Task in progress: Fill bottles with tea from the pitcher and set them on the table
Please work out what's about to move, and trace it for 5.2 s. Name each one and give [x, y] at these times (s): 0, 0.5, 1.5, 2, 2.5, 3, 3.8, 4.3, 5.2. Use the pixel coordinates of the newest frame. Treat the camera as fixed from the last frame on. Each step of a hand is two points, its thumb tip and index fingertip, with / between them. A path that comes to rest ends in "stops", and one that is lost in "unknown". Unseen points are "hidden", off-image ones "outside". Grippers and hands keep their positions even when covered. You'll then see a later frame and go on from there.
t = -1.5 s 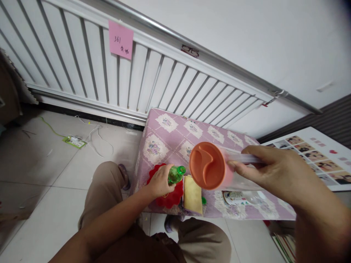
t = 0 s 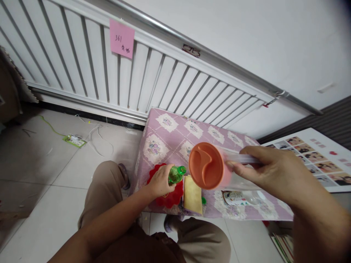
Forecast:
clear pitcher with orange lid: [223, 170] [222, 171] [221, 170] [220, 170] [220, 170] [219, 170] [218, 172] [217, 174] [209, 158]
right hand: [227, 161]/[242, 166] [226, 162]/[242, 167] [224, 162]/[241, 167] [223, 162]/[240, 167] [223, 163]/[239, 167] [222, 162]/[238, 168] [221, 165]/[237, 169] [224, 167]/[234, 171] [234, 160]/[228, 168]

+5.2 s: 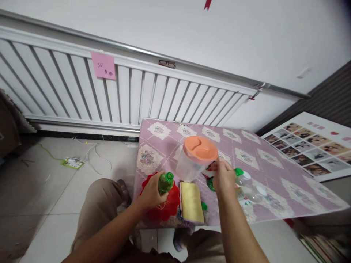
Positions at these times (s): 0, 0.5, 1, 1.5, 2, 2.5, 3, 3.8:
clear pitcher with orange lid: [196, 159] [189, 160] stops
green bottle cap: [204, 207] [204, 207] [204, 207] [205, 207] [207, 208] [179, 182] [176, 179] [177, 177]
right hand: [218, 157]/[216, 166] [202, 165]/[198, 170] [217, 180]/[213, 177] [204, 213]/[204, 201] [203, 206]/[204, 205] [179, 186]/[177, 177] [176, 183]/[175, 174] [176, 182]/[174, 172]

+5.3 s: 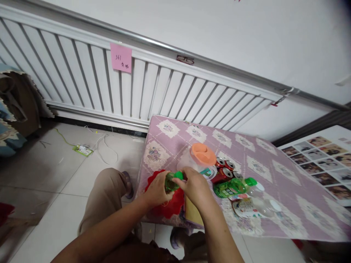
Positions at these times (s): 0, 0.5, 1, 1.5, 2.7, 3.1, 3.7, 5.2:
folded yellow cloth: [192, 210] [192, 210] [192, 210] [192, 210] [199, 207] [217, 207] [188, 188] [188, 197]
right hand: [175, 177]/[179, 177] [178, 178]/[178, 166] [174, 178]/[180, 170] [184, 179]/[181, 172] [200, 201]/[203, 198] [214, 200]/[215, 193] [189, 199]/[189, 189] [180, 198]/[185, 184]

